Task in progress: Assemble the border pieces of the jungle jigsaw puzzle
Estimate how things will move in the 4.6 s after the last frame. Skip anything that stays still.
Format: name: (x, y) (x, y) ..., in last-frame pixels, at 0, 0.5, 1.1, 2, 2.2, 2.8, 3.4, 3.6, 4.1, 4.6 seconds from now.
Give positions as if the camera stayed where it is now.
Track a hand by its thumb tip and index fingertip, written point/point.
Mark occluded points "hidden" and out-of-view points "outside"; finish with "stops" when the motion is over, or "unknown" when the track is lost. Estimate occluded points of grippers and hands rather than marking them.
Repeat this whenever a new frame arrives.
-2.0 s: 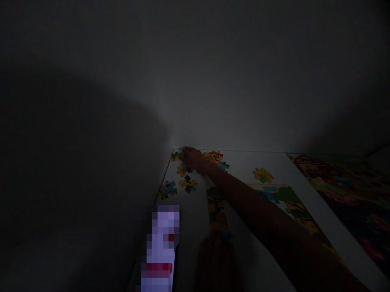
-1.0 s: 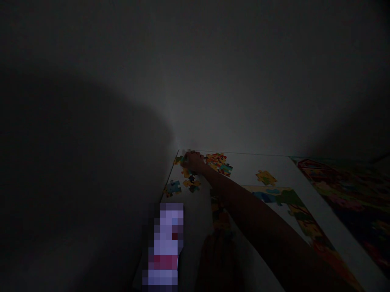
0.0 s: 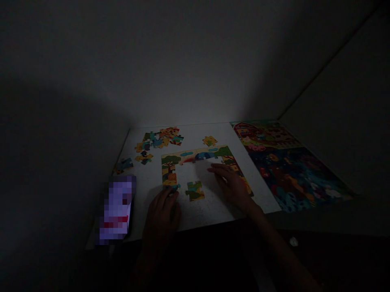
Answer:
green and yellow edge puzzle piece: (195, 191) (198, 191) (200, 196) (191, 203) (191, 207) (191, 209) (190, 209) stops
left hand: (175, 203)/(177, 193) (198, 198)/(198, 183) (197, 211)/(204, 199) (188, 226)/(195, 214) (184, 229)/(191, 219) (180, 231)/(186, 224) (181, 229)/(186, 225) (182, 225)/(186, 220) (185, 223)/(189, 219) (184, 229)/(189, 225)
right hand: (217, 176)/(207, 171) (246, 190)/(243, 184) (243, 190)/(241, 187) (208, 224)/(196, 216) (209, 224)/(198, 216) (200, 222)/(197, 210) (200, 219)/(196, 209) (198, 219)/(196, 207) (199, 219)/(196, 208) (202, 218)/(196, 209)

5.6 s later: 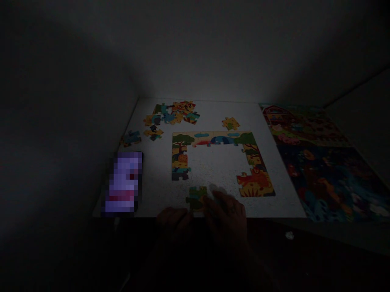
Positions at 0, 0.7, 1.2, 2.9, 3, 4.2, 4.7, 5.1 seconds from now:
green and yellow edge puzzle piece: (197, 198) (197, 195) (197, 194) (201, 189) (203, 188) (204, 192) (205, 193) (201, 190)
yellow edge puzzle piece: (230, 123) (230, 123) (230, 123) (230, 123) (230, 123) (231, 132) (239, 177) (231, 196)
left hand: (185, 220)/(191, 217) (186, 215)/(195, 205) (186, 216)/(197, 204) (188, 203)/(205, 195) (197, 197)/(207, 187) (203, 201)/(210, 188) (203, 201)/(209, 189) (229, 205)/(229, 185)
right hand: (211, 209)/(205, 198) (221, 218)/(211, 207) (216, 214)/(208, 209) (262, 184)/(257, 179) (265, 168)/(260, 162) (235, 134)/(233, 125) (246, 177)/(255, 181) (253, 198)/(248, 198)

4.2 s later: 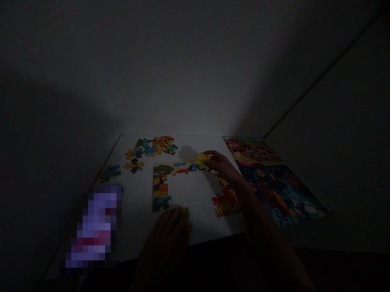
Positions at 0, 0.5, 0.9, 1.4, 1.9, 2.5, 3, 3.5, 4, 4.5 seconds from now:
green and yellow edge puzzle piece: (185, 218) (187, 219) (182, 217) (177, 214) hidden hidden hidden hidden (183, 221) (186, 219)
yellow edge puzzle piece: (203, 161) (214, 198) (210, 217) (210, 214) (208, 213) (214, 206) (214, 205) (214, 206) (206, 209) (206, 209)
left hand: (184, 228)/(190, 213) (185, 228)/(189, 214) (208, 227)/(206, 207) (204, 219)/(210, 207) (201, 217)/(209, 203) (207, 214)/(212, 198) (208, 214)/(213, 199) (209, 215)/(213, 202) (184, 227)/(183, 208) (185, 223)/(186, 210)
right hand: (206, 162)/(204, 155) (218, 197)/(226, 200) (226, 215)/(224, 217) (229, 202)/(227, 200) (229, 202)/(228, 200) (229, 202)/(228, 199) (230, 202)/(228, 199) (230, 202)/(227, 199) (228, 203)/(228, 201) (213, 209)/(210, 204)

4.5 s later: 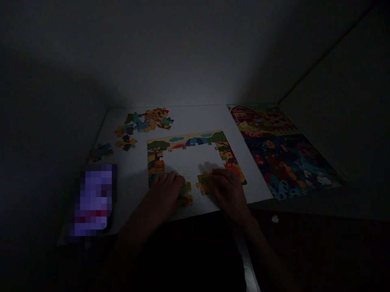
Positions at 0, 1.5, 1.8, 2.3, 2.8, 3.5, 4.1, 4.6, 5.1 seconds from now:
green and yellow edge puzzle piece: (185, 194) (190, 185) (190, 189) stops
teal and red corner puzzle piece: (165, 122) (165, 122) (165, 122) (165, 122) (165, 122) (168, 123) (172, 128) (162, 197) (156, 196)
left hand: (183, 197)/(184, 186) (199, 189)/(195, 174) (176, 198)/(181, 192) (156, 192)/(164, 182) (154, 196)/(164, 184) (155, 198)/(163, 183) (154, 195)/(163, 184) (143, 198)/(152, 186) (151, 213)/(159, 203)
right hand: (212, 184)/(209, 179) (210, 184)/(207, 180) (210, 185)/(207, 179) (210, 186)/(206, 178) (181, 171)/(179, 166) (163, 127)/(174, 119) (173, 127)/(180, 123) (171, 192)/(168, 191) (163, 192)/(160, 188)

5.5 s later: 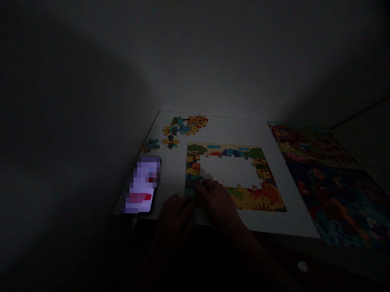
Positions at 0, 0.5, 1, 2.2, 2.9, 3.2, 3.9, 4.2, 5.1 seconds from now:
green and teal edge puzzle piece: (178, 121) (178, 121) (178, 121) (178, 121) (178, 121) (178, 121) (184, 120) (209, 185) (203, 196)
blue and yellow puzzle piece: (188, 130) (188, 130) (188, 130) (188, 130) (196, 129) (197, 129) (200, 129) stops
left hand: (188, 210)/(195, 204) (186, 209)/(194, 202) (194, 200)/(197, 192) (192, 197)/(198, 181) (192, 198)/(198, 182) (193, 198)/(197, 182) (191, 197)/(197, 182) (196, 201)/(199, 193) (197, 202)/(200, 193)
right hand: (200, 194)/(194, 188) (199, 196)/(192, 188) (233, 190)/(227, 183) (219, 160)/(212, 155) (196, 133)/(196, 126) (184, 126)/(185, 121) (187, 123)/(189, 118) (210, 177)/(205, 171) (204, 191)/(201, 188)

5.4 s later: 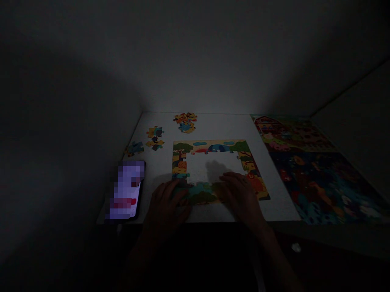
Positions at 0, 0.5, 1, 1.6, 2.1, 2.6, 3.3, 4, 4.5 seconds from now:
left hand: (187, 201)/(188, 190) (196, 200)/(200, 191) (197, 197)/(200, 193) (197, 186)/(189, 165) (196, 185)/(186, 165) (195, 185)/(184, 164) (191, 187)/(184, 166) (184, 185)/(185, 166) (183, 182)/(185, 165)
right hand: (222, 185)/(217, 179) (218, 194)/(214, 189) (217, 194)/(213, 190) (240, 188)/(245, 171) (240, 189)/(245, 172) (227, 160)/(227, 152) (187, 132)/(189, 125) (191, 131)/(188, 127) (192, 131)/(189, 127)

